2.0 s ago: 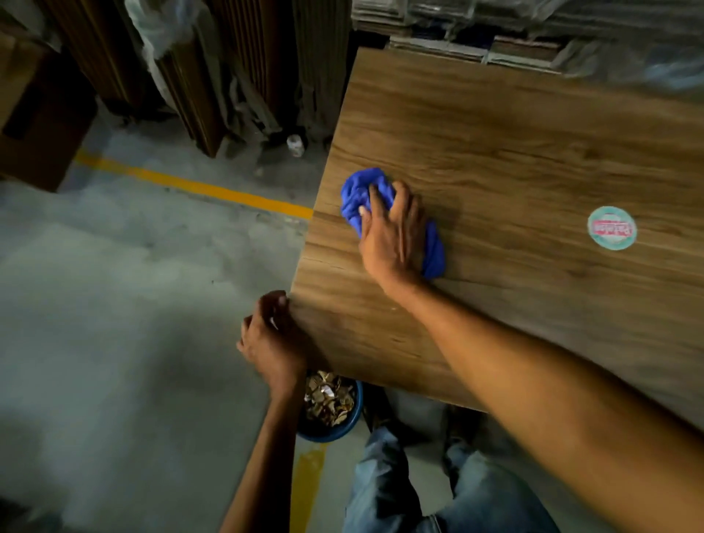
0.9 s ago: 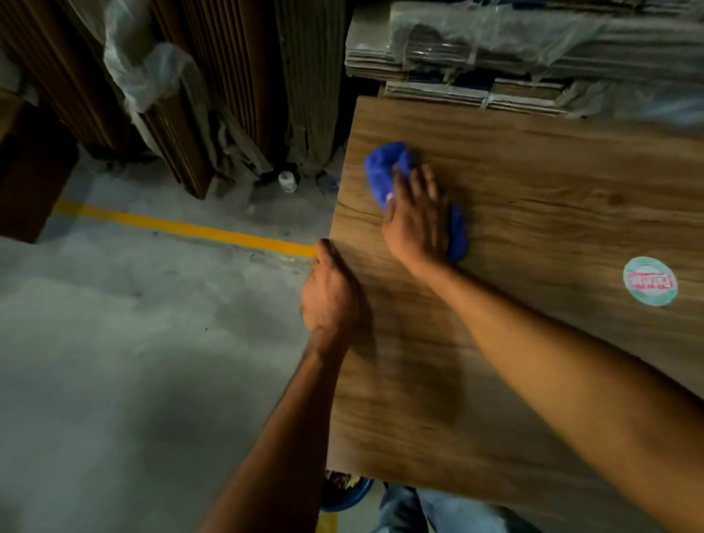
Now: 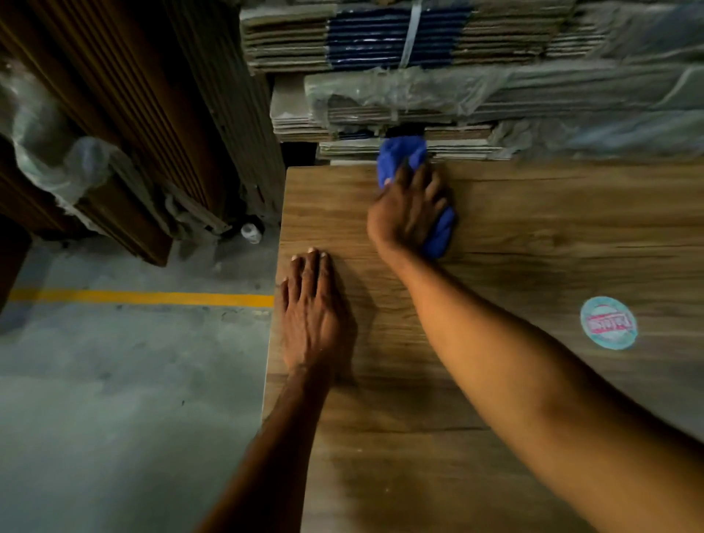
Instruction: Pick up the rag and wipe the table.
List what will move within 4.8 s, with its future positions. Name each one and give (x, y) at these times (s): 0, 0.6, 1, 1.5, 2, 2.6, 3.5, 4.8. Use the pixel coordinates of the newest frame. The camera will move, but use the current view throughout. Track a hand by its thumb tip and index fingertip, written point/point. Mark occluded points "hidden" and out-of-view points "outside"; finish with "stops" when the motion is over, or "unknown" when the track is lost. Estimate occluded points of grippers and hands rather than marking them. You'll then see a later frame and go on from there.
blue rag: (415, 191) (410, 235) (365, 284) (494, 274) (449, 308) (419, 382) (424, 453) (560, 462)
left hand: (334, 289)/(314, 251) (293, 290)/(282, 269) (282, 280)/(275, 267) (308, 286)/(307, 294) (308, 411)/(309, 377) (299, 399)/(285, 368) (292, 408)/(296, 372) (378, 468)/(366, 396)
right hand: (389, 189)/(405, 166) (388, 243)/(395, 215) (350, 304)/(334, 264) (448, 280)/(465, 241) (415, 320)/(423, 273) (389, 408)/(382, 361) (404, 465)/(408, 416) (499, 452)/(530, 412)

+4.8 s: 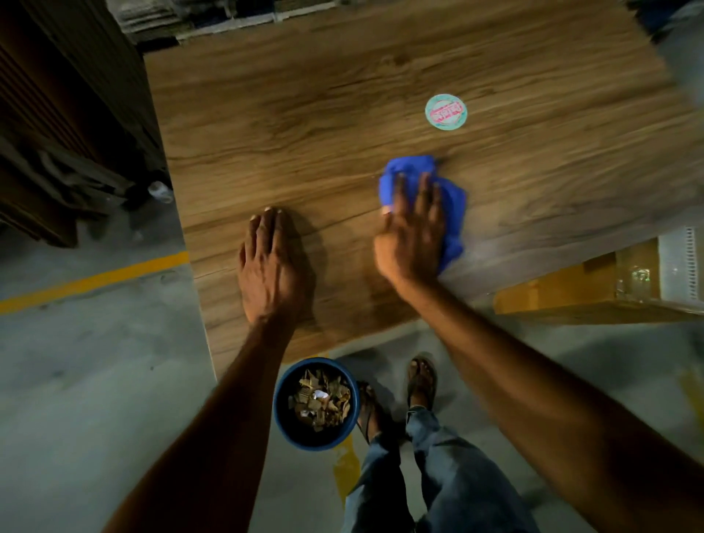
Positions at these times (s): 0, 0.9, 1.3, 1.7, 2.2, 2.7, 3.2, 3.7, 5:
blue rag: (425, 207) (362, 139) (363, 75) (335, 51) (282, 41) (332, 41) (405, 11) (415, 30) (393, 167)
left hand: (292, 250)/(273, 212) (291, 160)/(276, 134) (290, 139)/(273, 119) (288, 133)/(270, 116) (301, 115)/(287, 95) (303, 105)/(286, 88) (323, 121)/(314, 96) (315, 111)/(309, 93) (327, 111)/(315, 95)
right hand: (384, 218)/(398, 181) (356, 139)/(351, 110) (346, 81)/(345, 53) (331, 58)/(324, 33) (265, 61)/(248, 42) (329, 41)/(320, 21) (377, 12)/outside (376, 58)/(379, 27) (368, 186)/(361, 151)

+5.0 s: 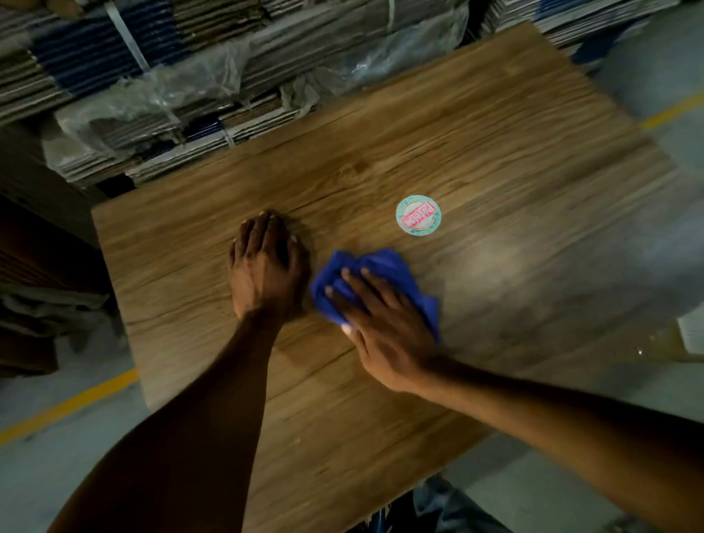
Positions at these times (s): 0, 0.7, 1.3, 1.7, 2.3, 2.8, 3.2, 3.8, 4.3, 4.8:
blue rag: (372, 295) (471, 240) (481, 257) (487, 269) (483, 352) (594, 292) (528, 287) (527, 185) (500, 151) (418, 153)
left hand: (291, 242)/(275, 222) (342, 301)/(325, 271) unknown
right hand: (348, 320)/(334, 282) (428, 265)/(431, 231) unknown

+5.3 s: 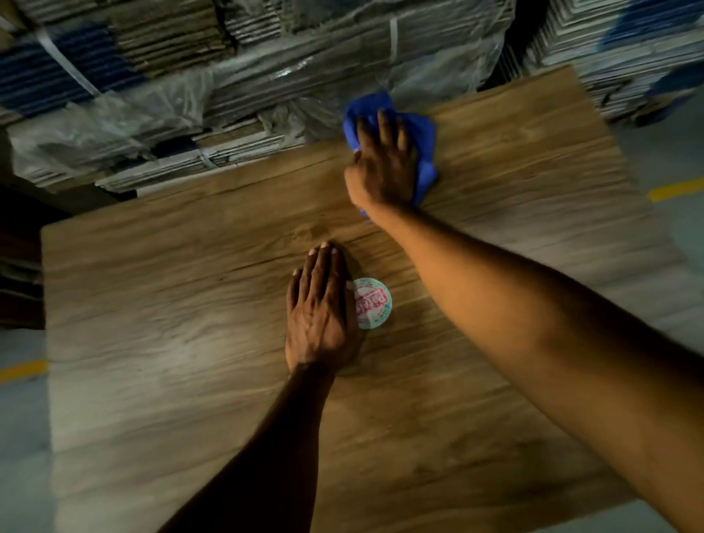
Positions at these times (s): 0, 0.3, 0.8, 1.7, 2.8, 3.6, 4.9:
blue rag: (391, 145) (423, 132) (503, 185) (443, 141) (499, 125) (557, 127) (543, 203)
left hand: (342, 285)/(327, 250) (343, 285)/(330, 250) (343, 287)/(330, 250) (410, 184)/(395, 159) (394, 183)/(379, 155) (399, 180)/(385, 158) (390, 174)/(409, 179)
right hand: (345, 167)/(345, 133) (390, 138)/(393, 107) (449, 196)/(458, 162) (421, 154)/(409, 125) (457, 158)/(449, 122) (496, 144)/(497, 111) (505, 198)/(508, 174)

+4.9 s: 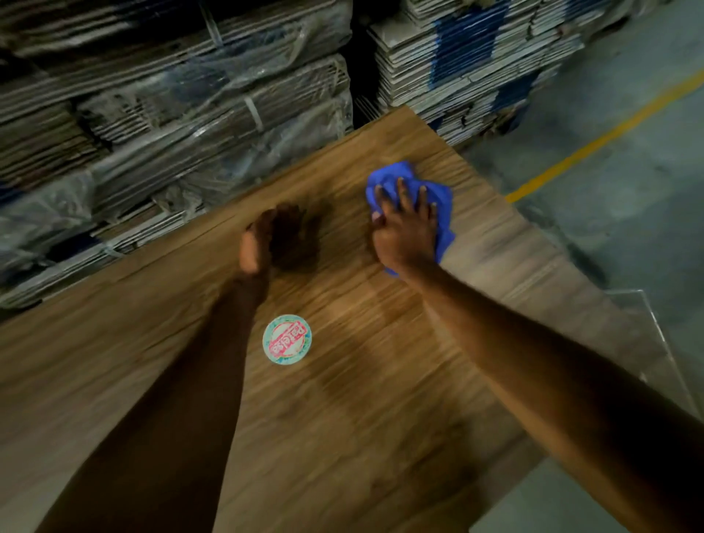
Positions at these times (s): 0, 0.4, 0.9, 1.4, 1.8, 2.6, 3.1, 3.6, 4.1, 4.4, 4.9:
blue rag: (411, 209) (432, 237) (470, 214) (412, 259) (404, 258) (511, 255) (465, 261) (393, 368) (459, 358) (489, 292) (471, 345)
left hand: (277, 219)/(296, 219) (287, 269)/(291, 257) (347, 328)/(328, 298) (346, 326)/(330, 297) (335, 321)/(305, 293) (384, 333)/(370, 305) (372, 329)/(358, 307) (312, 374)/(313, 363) (406, 395)/(385, 360) (440, 368)/(420, 330) (383, 375)/(367, 351)
right hand: (379, 213)/(379, 194) (395, 244)/(395, 221) (426, 238)/(419, 212) (400, 285)/(379, 262) (381, 289)/(366, 253) (479, 260)/(476, 232) (432, 298)/(417, 265) (375, 413)/(349, 380) (452, 378)/(428, 346) (478, 314)/(458, 286) (473, 357)/(452, 322)

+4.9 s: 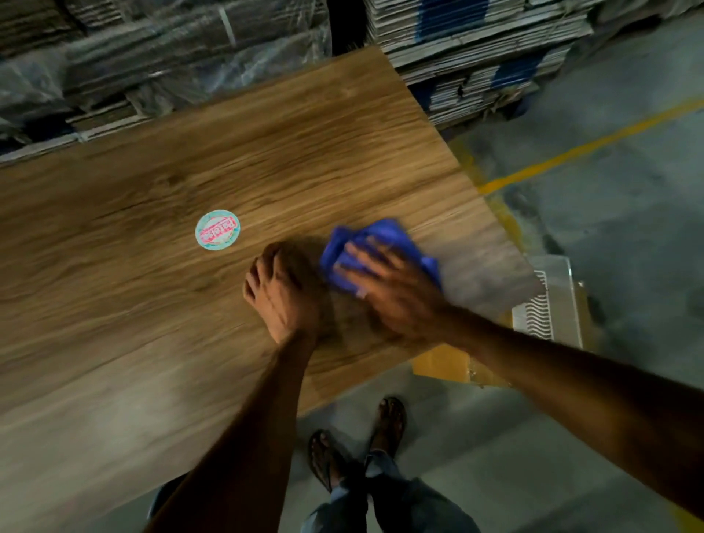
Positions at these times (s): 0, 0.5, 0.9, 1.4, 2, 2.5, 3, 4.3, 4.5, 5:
blue rag: (377, 258) (305, 322) (296, 363) (391, 303) (500, 268) (347, 280) (277, 355) (149, 416) (49, 471) (256, 422)
left hand: (295, 271)/(287, 251) (232, 334)/(236, 306) (232, 342)/(239, 317) (309, 342)/(303, 310) (388, 296)/(377, 265) (282, 282)/(287, 271) (191, 389)/(191, 381) outside outside (111, 495)/(120, 486)
right hand: (377, 268)/(364, 236) (289, 357)/(267, 329) (265, 406)/(245, 369) (382, 312)/(378, 280) (453, 285)/(451, 256) (325, 316)/(307, 290) (275, 390)/(246, 372) (119, 442)/(122, 400) (43, 494)/(1, 481) (268, 440)/(239, 414)

